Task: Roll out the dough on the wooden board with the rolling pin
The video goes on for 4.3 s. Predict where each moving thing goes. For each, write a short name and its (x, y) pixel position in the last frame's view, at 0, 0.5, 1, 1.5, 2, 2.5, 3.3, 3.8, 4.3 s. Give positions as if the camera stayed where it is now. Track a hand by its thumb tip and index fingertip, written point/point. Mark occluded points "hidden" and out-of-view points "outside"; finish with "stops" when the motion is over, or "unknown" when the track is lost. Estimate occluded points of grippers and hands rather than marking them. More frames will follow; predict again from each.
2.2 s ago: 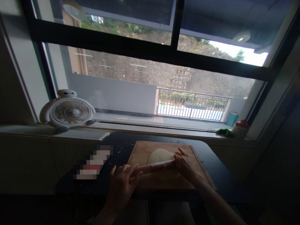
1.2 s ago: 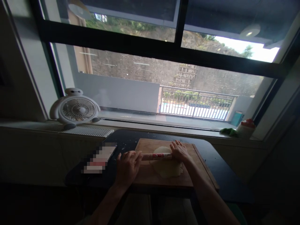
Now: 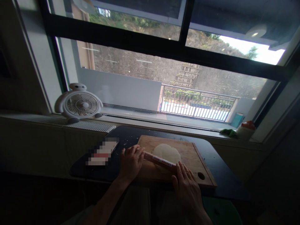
wooden rolling pin: (158, 161) (156, 156) (158, 160) (158, 162) (157, 157) (156, 162) (155, 161) (147, 157) (147, 157)
left hand: (144, 153)/(145, 149) (143, 153)/(145, 149) (145, 154)/(146, 151) (145, 154)/(147, 150) (144, 154)/(145, 150) (144, 155)/(145, 154) (144, 157)/(145, 155) (137, 163)/(142, 155) (138, 167)/(140, 156)
right hand: (175, 175)/(176, 162) (174, 152)/(174, 149) (175, 162)/(175, 155) (172, 177)/(174, 163) (172, 149)/(171, 147) (171, 165)/(171, 156) (169, 155)/(169, 149) (159, 141)/(157, 140) (156, 142)/(154, 140)

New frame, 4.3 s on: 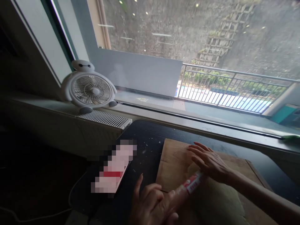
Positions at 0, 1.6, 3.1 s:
wooden rolling pin: (184, 191) (184, 187) (207, 176)
left hand: (170, 213)/(174, 196) (164, 200)/(166, 190) (191, 159)/(188, 156)
right hand: (193, 158)/(186, 150) (197, 162)/(188, 152) (234, 194)/(227, 180)

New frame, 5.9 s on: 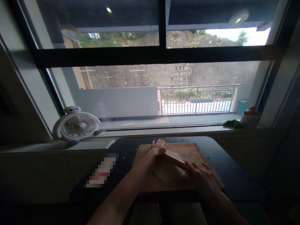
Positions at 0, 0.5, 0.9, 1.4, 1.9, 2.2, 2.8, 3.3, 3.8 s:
wooden rolling pin: (176, 162) (172, 170) (173, 167) (166, 167) (168, 174) (167, 170) (168, 177) (166, 162) (167, 174)
right hand: (189, 170)/(185, 163) (186, 177)/(185, 170) (185, 179)/(182, 172) (176, 162)/(178, 164) (179, 175)/(180, 165) (178, 167)/(179, 165) (182, 176)/(180, 167) (173, 148)/(174, 155) (178, 171)/(179, 161)

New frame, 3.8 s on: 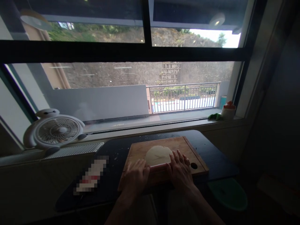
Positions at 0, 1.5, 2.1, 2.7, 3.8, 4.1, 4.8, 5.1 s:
wooden rolling pin: (159, 167) (155, 163) (158, 157) (158, 161) (160, 156) (157, 159) stops
left hand: (148, 166)/(148, 163) (144, 171)/(145, 162) (148, 147)/(147, 147) (143, 156)/(143, 152) (150, 145)/(150, 145) (147, 161)/(147, 152) unknown
right hand: (168, 163)/(169, 155) (164, 151)/(163, 151) (164, 149)/(165, 151) (162, 158)/(161, 154) (161, 151)/(163, 156) (160, 154)/(161, 156) (159, 154)/(160, 155) (160, 146)/(161, 149)

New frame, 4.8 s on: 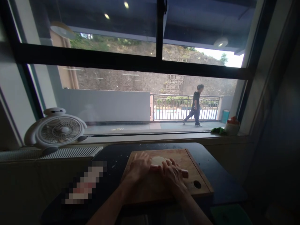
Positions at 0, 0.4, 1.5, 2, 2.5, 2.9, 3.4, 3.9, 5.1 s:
wooden rolling pin: (160, 169) (157, 168) (158, 161) (160, 175) (159, 161) (154, 175) (148, 172) (147, 174) (172, 192)
right hand: (161, 166)/(162, 167) (162, 157)/(163, 161) (163, 146)/(164, 152) (169, 171)/(167, 164) (166, 149)/(166, 154) (166, 164)/(165, 159) (162, 157)/(161, 155) unknown

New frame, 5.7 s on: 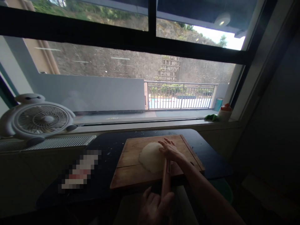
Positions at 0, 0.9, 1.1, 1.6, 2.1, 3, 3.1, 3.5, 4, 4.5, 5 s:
wooden rolling pin: (166, 173) (172, 177) (163, 172) (167, 176) (157, 167) (159, 171) (157, 170) (154, 160) (156, 161) (157, 165) (150, 156)
left hand: (165, 208)/(172, 194) (165, 211)/(174, 199) (158, 203)/(163, 187) (158, 203)/(164, 186) (143, 191)/(143, 176) (137, 183)/(136, 171) (137, 181)/(136, 168) (134, 173)/(132, 163) (137, 172)/(137, 163) (140, 177)/(140, 166) (136, 173)/(135, 165)
right hand: (160, 149)/(159, 142) (173, 150)/(169, 147) (159, 147)/(159, 142) (172, 152)/(169, 150) (158, 146)/(157, 148) (163, 165)/(163, 156) (162, 163)/(164, 154) (155, 147)/(155, 146) (155, 149)/(156, 145) (159, 158)/(157, 155) (146, 139)/(148, 142)

